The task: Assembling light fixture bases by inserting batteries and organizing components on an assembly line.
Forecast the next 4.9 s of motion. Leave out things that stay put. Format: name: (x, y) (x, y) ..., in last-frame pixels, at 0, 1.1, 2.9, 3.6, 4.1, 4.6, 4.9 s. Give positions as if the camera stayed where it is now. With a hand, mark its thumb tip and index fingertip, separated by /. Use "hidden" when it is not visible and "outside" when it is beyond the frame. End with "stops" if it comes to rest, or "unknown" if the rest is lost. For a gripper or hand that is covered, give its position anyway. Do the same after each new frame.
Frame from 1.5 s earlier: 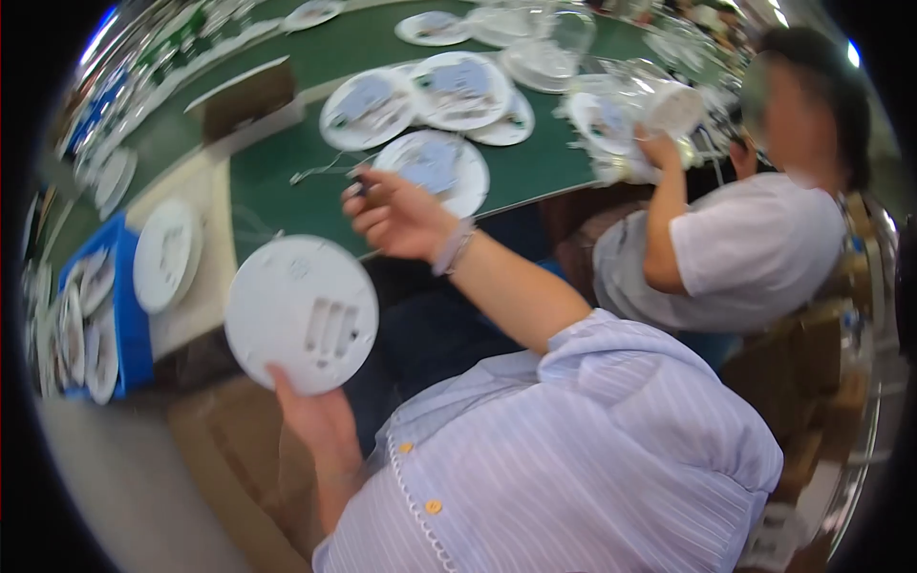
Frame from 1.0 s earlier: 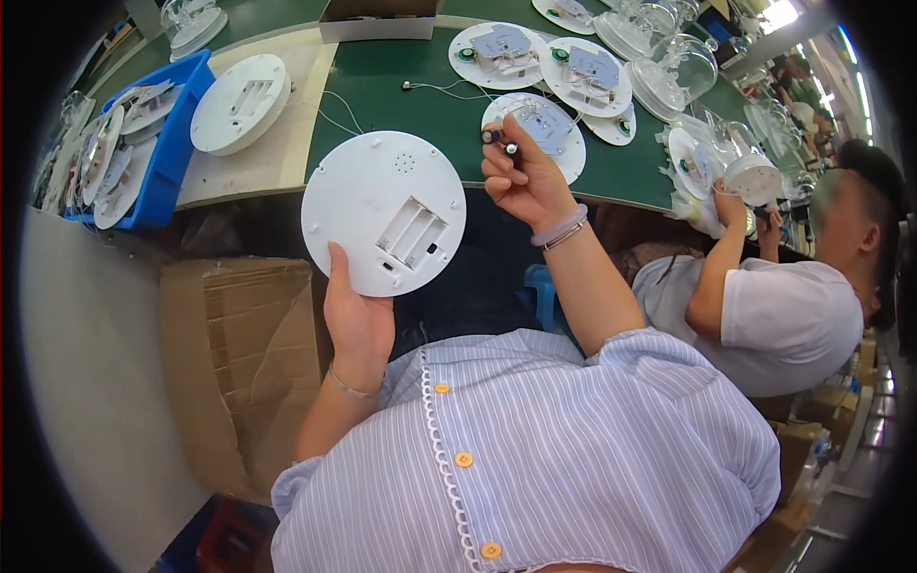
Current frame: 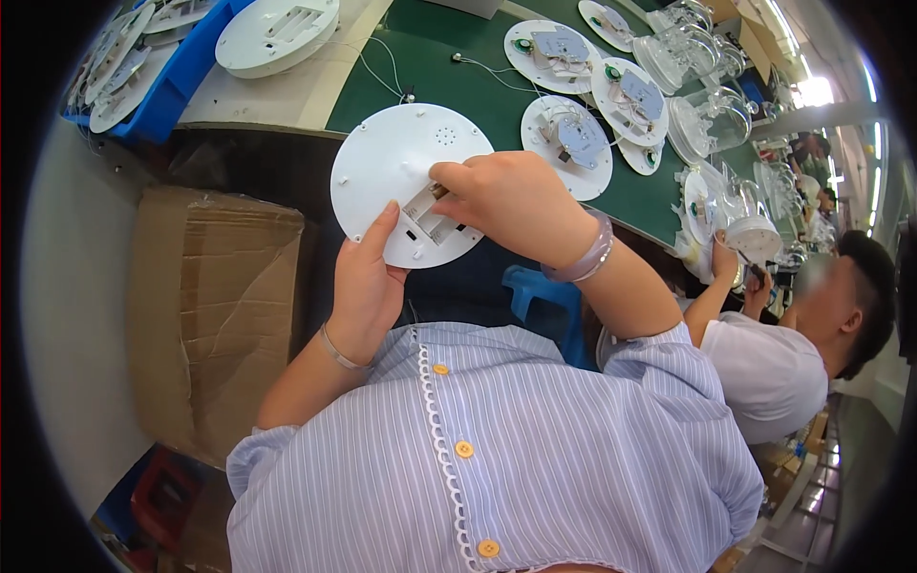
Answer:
round white fixture base: (413, 185) (412, 171) (394, 165) (404, 163) (404, 164) (400, 166) (394, 157)
gold and blue battery: (437, 191) (427, 187) (415, 175) (422, 181) (420, 178) (412, 183) (408, 176)
gold and blue battery: hidden (538, 145) (442, 188) (435, 196) (431, 189) (427, 193) (424, 184)
left hand: (389, 206)/(395, 184) (382, 199)/(383, 168) (381, 200)/(377, 172) (418, 228)/(388, 172) (406, 214)/(385, 168) (413, 225)/(383, 169) (410, 220)/(376, 164)
right hand: (450, 206)/(454, 187) (513, 156)/(518, 140) (454, 216)/(451, 195) (435, 226)/(502, 118) (441, 197)/(481, 119) (435, 198)/(481, 123) (429, 195)/(479, 117)

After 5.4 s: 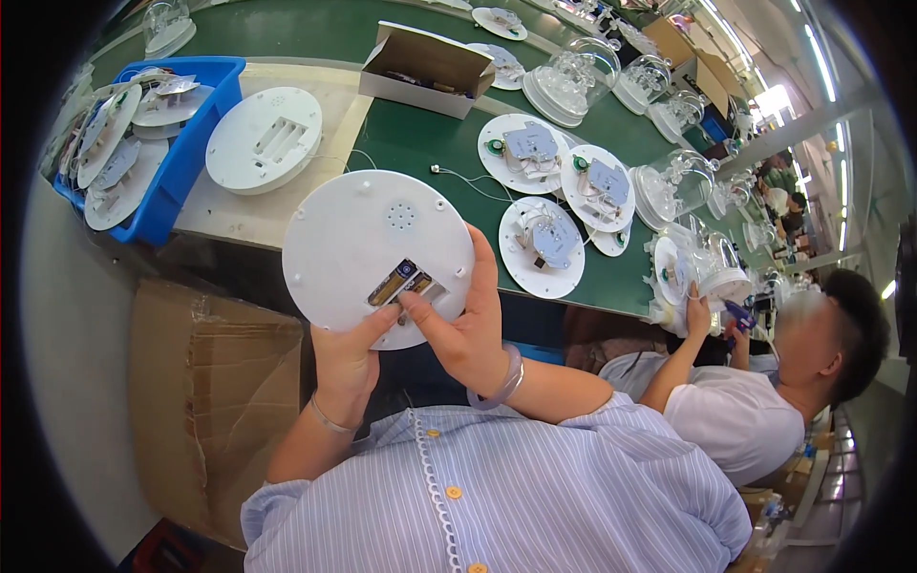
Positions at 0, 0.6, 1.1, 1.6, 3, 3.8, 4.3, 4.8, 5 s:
round white fixture base: (378, 259) (339, 264) (337, 249) (326, 232) (353, 265) (343, 277) (354, 278) (362, 280) (364, 277)
gold and blue battery: (391, 282) (351, 284) (348, 268) (346, 239) (374, 266) (368, 272) (379, 276) (385, 275) (387, 276)
gold and blue battery: (408, 289) (366, 293) (362, 278) (361, 245) (391, 274) (386, 279) (395, 283) (401, 285) (405, 285)
gold and blue battery: hidden hidden hidden (423, 66) (409, 286) (444, 255) (450, 269) (421, 291) (423, 293)
left hand: (396, 315)/(359, 259) (342, 311)/(315, 271) (337, 293)/(317, 259) (337, 278)/(322, 249) (359, 306)/(342, 267) (362, 309)/(346, 272) (368, 313)/(352, 276) stops
right hand: (414, 298)/(458, 224) (464, 90)/(456, 90) (459, 102)/(447, 95) (427, 80)/(425, 66) (417, 248)/(409, 221) (454, 255)/(444, 226) (456, 274)/(445, 235) (445, 259)/(451, 212) (443, 253)/(429, 232)

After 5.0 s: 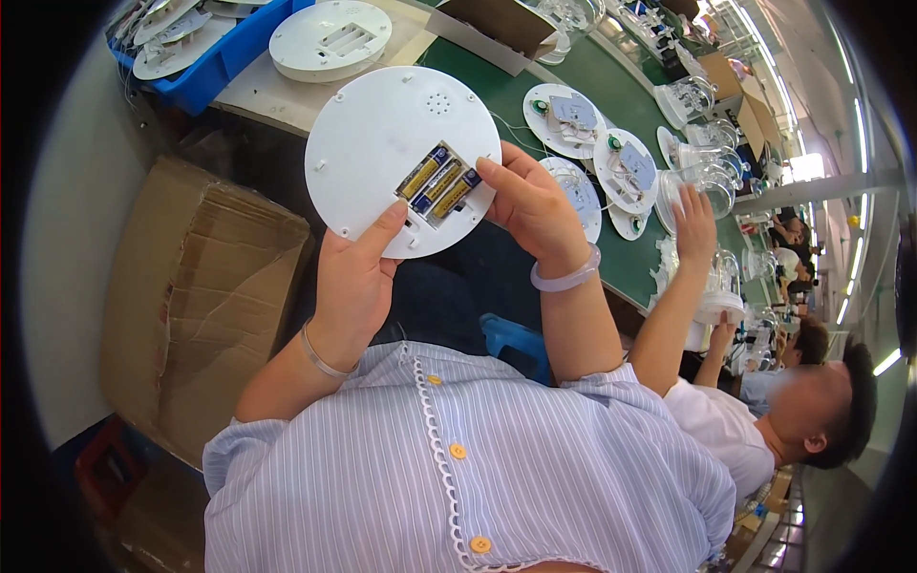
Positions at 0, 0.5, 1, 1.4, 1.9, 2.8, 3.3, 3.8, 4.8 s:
round white fixture base: (403, 162) (401, 153) (230, 138) (110, 291) (183, 329) (646, 132) (621, 154) stops
round white fixture base: (330, 37) (330, 37) (330, 37) (330, 37) (330, 37) (330, 37) (330, 37) (331, 42) (431, 160)
gold and blue battery: (423, 172) (422, 171) (222, 181) (142, 289) hidden hidden hidden hidden hidden
gold and blue battery: (437, 185) (434, 185) (253, 193) (117, 333) hidden hidden hidden hidden hidden
gold and blue battery: (453, 196) (443, 201) (285, 203) hidden hidden hidden hidden hidden hidden
left hand: (396, 203)/(390, 166) (392, 202)/(383, 163) (205, 257)/(211, 197) (150, 351)/(112, 281) (205, 481)/(112, 449) (430, 212)/(418, 147) (409, 197)/(393, 137) (282, 65)/(269, 73) (386, 177)/(389, 187)
right hand: (484, 161)/(470, 148) (468, 173)/(469, 145) (408, 294)/(404, 308) (457, 288)/(440, 316) (445, 307)/(390, 300) (648, 164)/(658, 147) (601, 188)/(616, 164) (510, 57)/(505, 48) (464, 54)/(473, 43)

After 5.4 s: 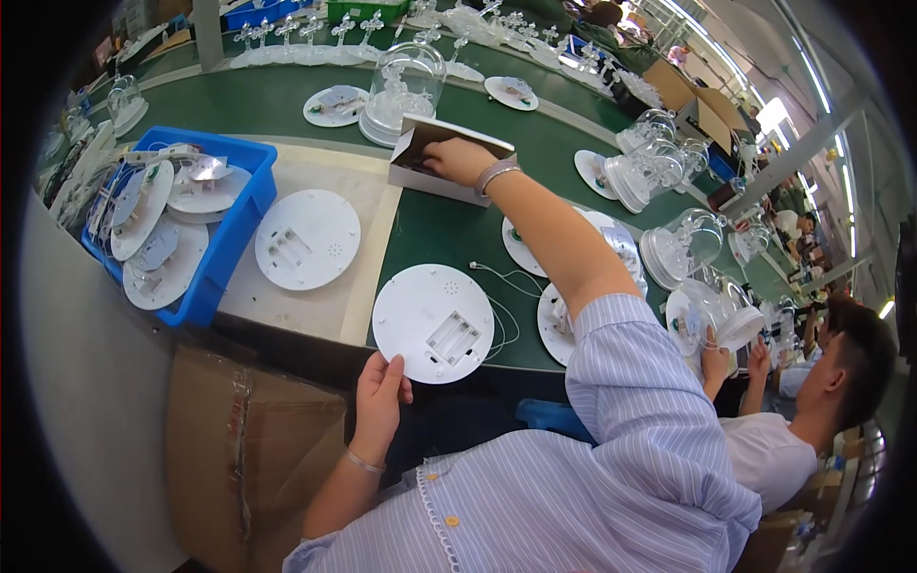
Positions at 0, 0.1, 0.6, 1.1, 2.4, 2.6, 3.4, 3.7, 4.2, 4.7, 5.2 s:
round white fixture base: (433, 324) (431, 325) (432, 313) (432, 346) (474, 372) (469, 369) (460, 368) (465, 363) (475, 382) (462, 369) (459, 369)
gold and blue battery: hidden hidden (444, 216) (495, 339) (495, 383) (488, 380) (477, 380) (483, 376) (491, 383) (483, 373) (484, 375)
gold and blue battery: hidden hidden hidden (534, 373) hidden hidden hidden hidden (512, 350) (520, 359) (518, 385)
left hand: (398, 357)/(405, 361) (396, 358)/(404, 360) (417, 346)/(412, 335) (437, 389)/(433, 367) (456, 408)/(457, 385) (454, 406)/(452, 386) (448, 408)/(445, 386) (445, 398)/(449, 377) (460, 400)/(464, 390) (462, 409)/(460, 387) (470, 423)/(464, 395)
right hand: (426, 165)/(430, 161) (428, 165)/(429, 159) (462, 223)/(447, 226) (507, 329)/(495, 319) (514, 372)/(518, 339) (505, 369)/(513, 340) (493, 379)/(516, 343) (520, 343)/(537, 331) (493, 348)/(502, 349) (527, 371)/(524, 356) (523, 396)/(527, 379)

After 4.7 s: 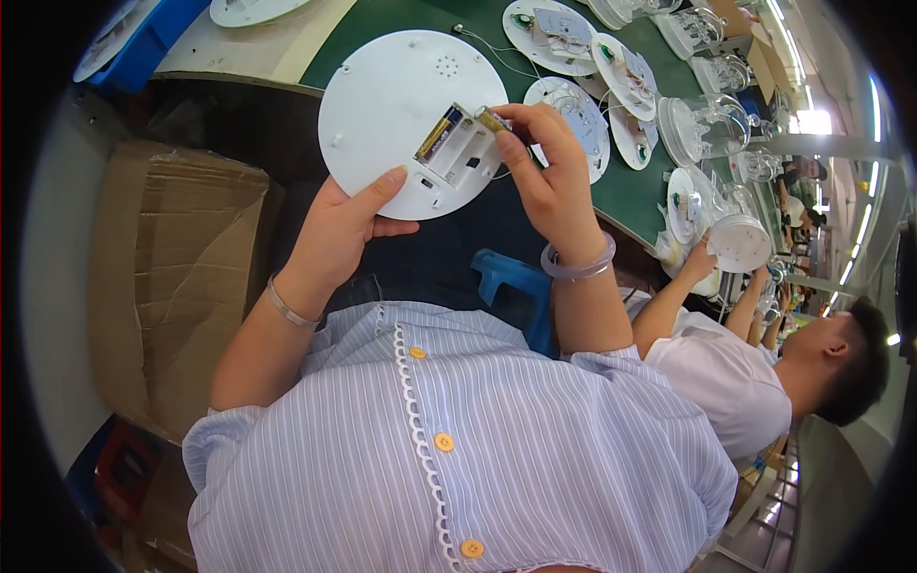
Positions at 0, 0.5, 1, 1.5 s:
round white fixture base: (413, 125) (408, 117) (393, 106) (394, 120)
gold and blue battery: (438, 133) (439, 130) (436, 121) (426, 111)
gold and blue battery: (493, 123) (482, 149) (458, 155) (447, 120)
left hand: (398, 170)/(404, 152) (403, 190)/(405, 156) (407, 192)/(409, 152) (399, 181)/(409, 147)
right hand: (499, 142)/(499, 122) (486, 169)/(497, 144) (436, 182)/(473, 165) (428, 137)/(461, 146)

